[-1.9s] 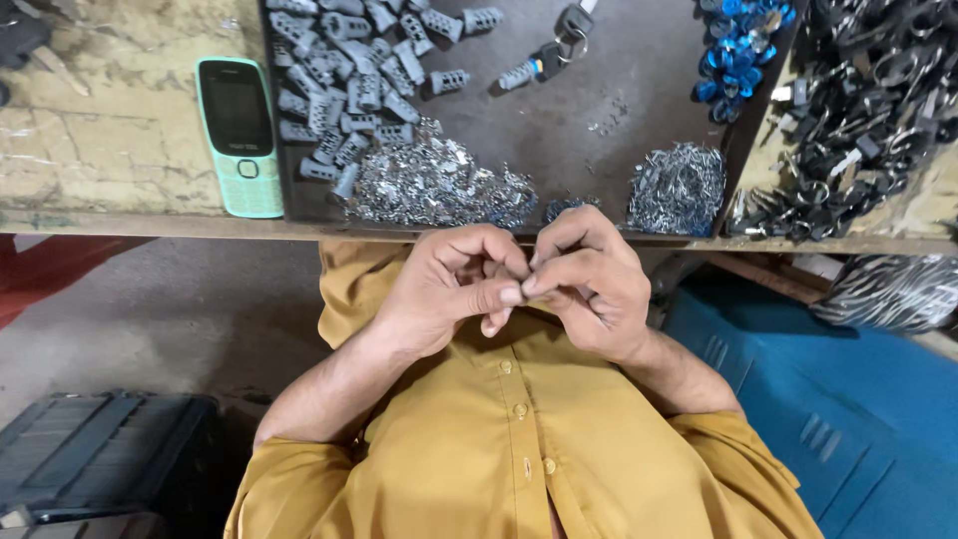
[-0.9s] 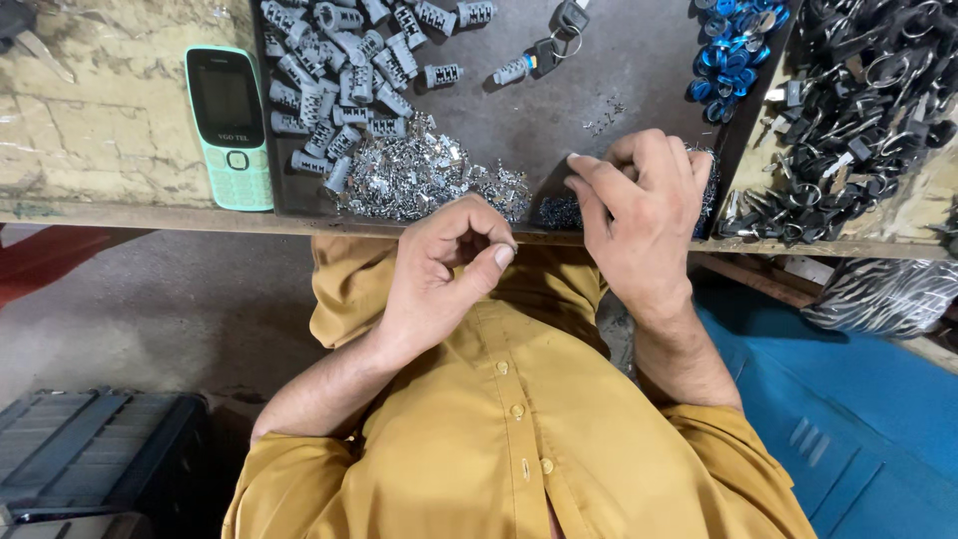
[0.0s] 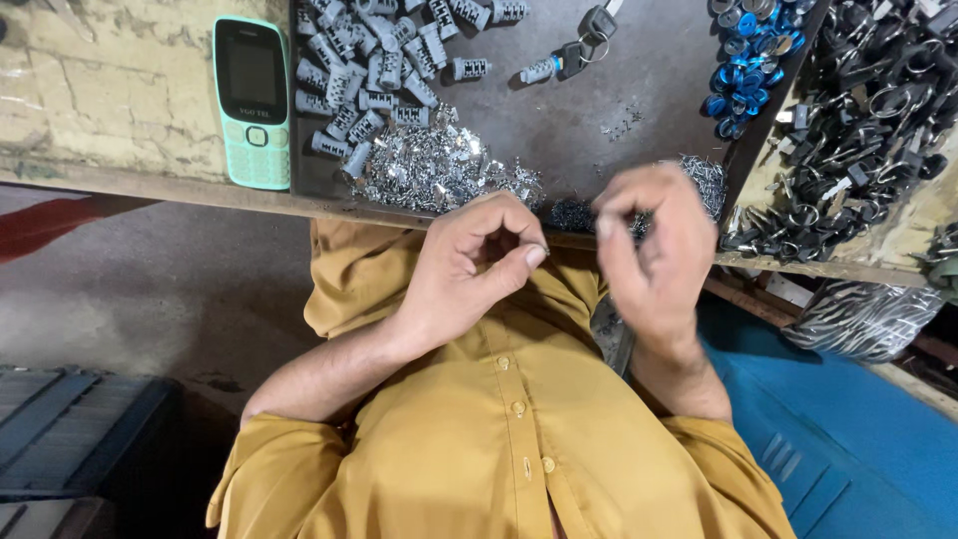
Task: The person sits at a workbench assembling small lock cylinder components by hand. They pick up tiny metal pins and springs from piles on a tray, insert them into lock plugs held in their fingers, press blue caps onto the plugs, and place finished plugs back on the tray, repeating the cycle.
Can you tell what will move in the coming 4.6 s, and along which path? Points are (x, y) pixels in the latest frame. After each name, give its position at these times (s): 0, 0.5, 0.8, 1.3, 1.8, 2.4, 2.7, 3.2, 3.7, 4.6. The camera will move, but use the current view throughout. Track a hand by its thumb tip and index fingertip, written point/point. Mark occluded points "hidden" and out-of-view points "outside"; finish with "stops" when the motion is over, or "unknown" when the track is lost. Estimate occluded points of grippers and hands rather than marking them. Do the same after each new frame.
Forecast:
left hand: (538, 254)/(530, 251) (557, 267)/(547, 263) (554, 265)/(548, 264) (550, 257)/(543, 258) (567, 255)/(555, 262) (570, 249)/(565, 254) (590, 255)/(582, 260) (583, 249)/(578, 259) (585, 253)/(577, 260) (578, 253)/(571, 254)
right hand: (601, 221)/(610, 211) (569, 261)/(585, 257) (567, 261)/(588, 255) (572, 254)/(579, 239) (591, 255)/(595, 240) (726, 218)/(734, 217) (703, 231)/(707, 233) (596, 263)/(616, 259) (591, 254)/(608, 253) (584, 260)/(605, 256)

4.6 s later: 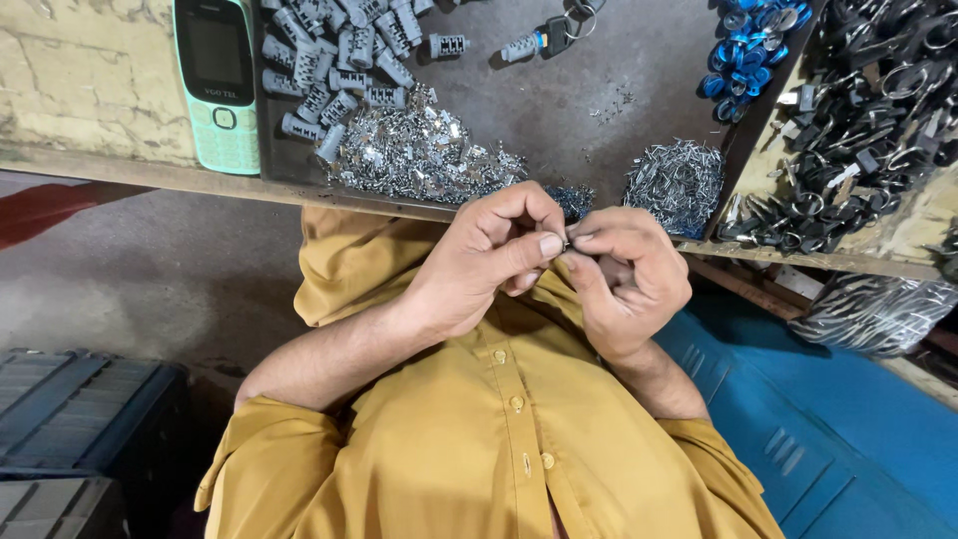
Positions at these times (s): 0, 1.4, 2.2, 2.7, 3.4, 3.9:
grey slotted lock plug: (446, 46) (534, 230) (534, 232) (508, 220) (513, 221) (517, 222)
left hand: (556, 242)/(549, 243) (495, 230)/(487, 233) (525, 242)/(520, 226) (501, 215)/(495, 206) (508, 220)/(503, 212) (508, 228)/(508, 213)
right hand: (565, 250)/(586, 245) (518, 226)/(531, 206) (548, 229)/(554, 217) (634, 95)/(652, 67) (718, 1)/outside (729, 16)/outside

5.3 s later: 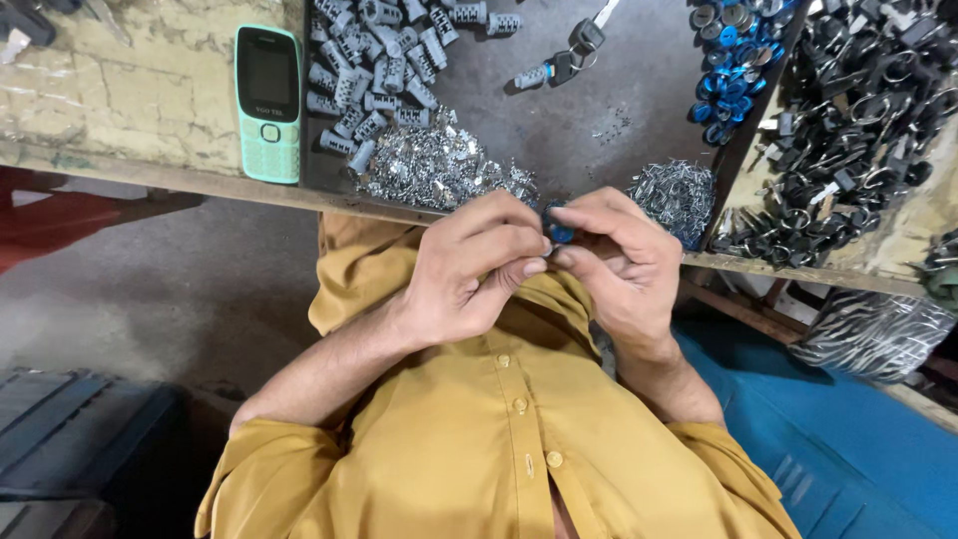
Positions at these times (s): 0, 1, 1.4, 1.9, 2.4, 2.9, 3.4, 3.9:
key bunch with blue-capped lock plug: (570, 60) (570, 60) (552, 33) (537, 262) (555, 254) (557, 236) (591, 253) (611, 271)
grey slotted lock plug: (542, 249) (512, 235) (462, 222) (485, 222) (495, 230) (504, 239) (543, 277) (539, 283)
blue lock cap: (558, 232) (524, 234) (477, 222) (495, 226) (534, 259) (517, 241) (552, 283) (548, 283)
left hand: (540, 265)/(537, 249) (518, 245)/(525, 226) (471, 227)/(481, 213) (500, 233)/(504, 211) (518, 263)/(542, 240) (521, 247)/(516, 224) (539, 271)/(553, 271) (531, 277)/(552, 276)
right hand: (559, 257)/(561, 218) (533, 252)/(550, 197) (604, 31)/outside (534, 251)/(537, 229) (553, 256)/(563, 195) (571, 241)/(547, 208) (521, 301)/(562, 262) (521, 318)/(554, 267)

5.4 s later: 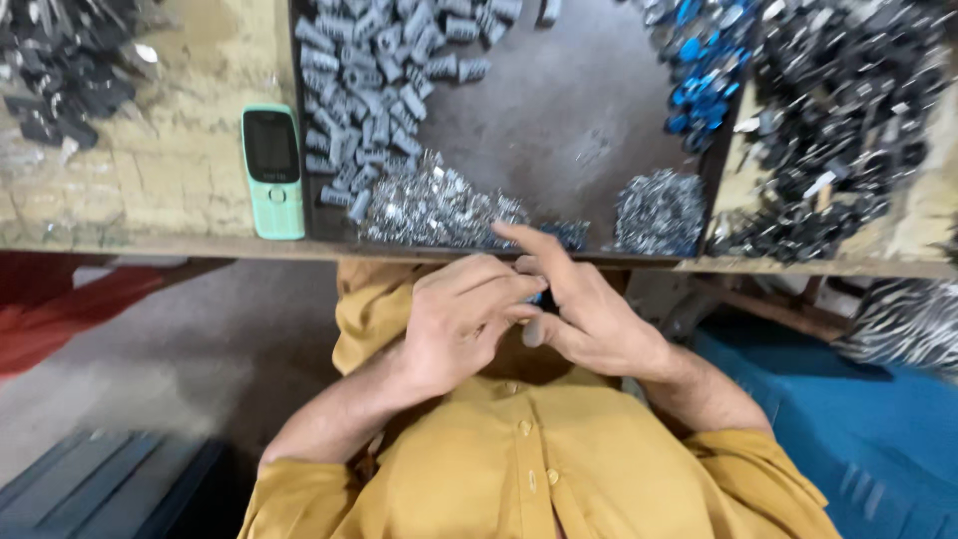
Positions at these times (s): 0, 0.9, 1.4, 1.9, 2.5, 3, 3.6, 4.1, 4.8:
left hand: (521, 305)/(535, 278) (445, 237)/(437, 219) (421, 249)/(417, 237) (462, 259)/(451, 243) (523, 278)/(525, 278) (500, 257)/(495, 257) (505, 263)/(496, 264) (526, 268)/(525, 268) (528, 258)/(524, 262)
right hand: (518, 321)/(511, 227) (475, 248)/(459, 218) (477, 221)/(469, 209) (498, 231)/(487, 218) (526, 276)/(542, 269) (586, 196)/(599, 183) (587, 220)/(587, 218) (546, 264)/(552, 259) (598, 245)/(599, 223)

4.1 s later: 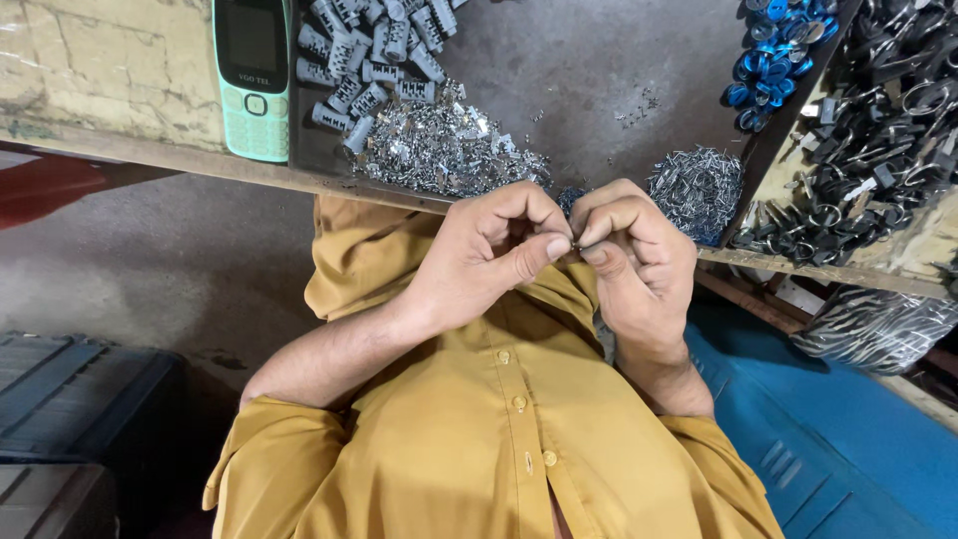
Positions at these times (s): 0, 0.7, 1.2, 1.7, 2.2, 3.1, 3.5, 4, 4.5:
grey slotted lock plug: outside outside outside outside outside outside outside outside (519, 188)
left hand: (559, 245)/(555, 243) (560, 232)/(553, 235) (566, 231)/(560, 235) (588, 236)/(578, 249) (572, 234)/(568, 246) (539, 228)/(529, 233) (458, 219)/(448, 222) (455, 202)/(442, 208) (453, 218)/(445, 224)
right hand: (586, 244)/(590, 238) (637, 226)/(646, 203) (750, 214)/(754, 205) (613, 256)/(628, 250) (582, 242)/(603, 244) (613, 192)/(635, 187) (438, 32)/outside (455, 39)/outside (493, 193)/(495, 169)

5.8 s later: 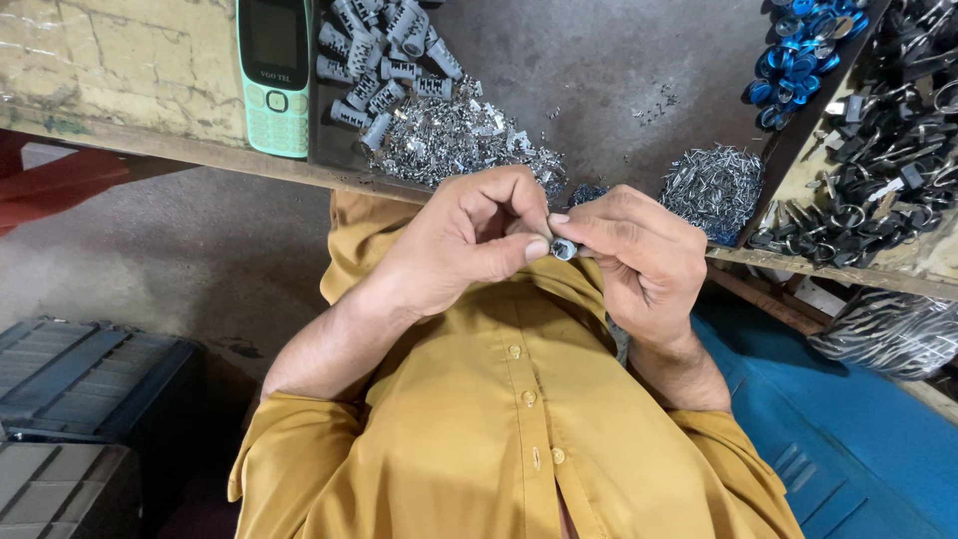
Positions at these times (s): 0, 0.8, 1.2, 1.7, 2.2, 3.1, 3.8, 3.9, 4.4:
grey slotted lock plug: (563, 247) (561, 228) (546, 216) (525, 209) (530, 214) (551, 246) (581, 216) (582, 200) (599, 204)
blue lock cap: hidden hidden hidden hidden hidden (572, 241) (596, 221) (595, 204) (614, 206)
black-headed keys on ring: hidden hidden hidden hidden hidden hidden hidden (845, 230) outside
left hand: (541, 250)/(532, 238) (538, 230)/(541, 228) (536, 227)/(539, 217) (523, 207)/(521, 193) (529, 211)/(534, 200) (548, 257)/(544, 251) (589, 223)/(602, 205) (599, 210)/(604, 189) (622, 214)/(611, 189)
right hand: (574, 231)/(563, 213) (573, 223)/(567, 200) (541, 253)/(567, 202) outside outside (577, 258)/(584, 230) (723, 221)/(770, 189) (812, 226)/(864, 201) (957, 217)/outside

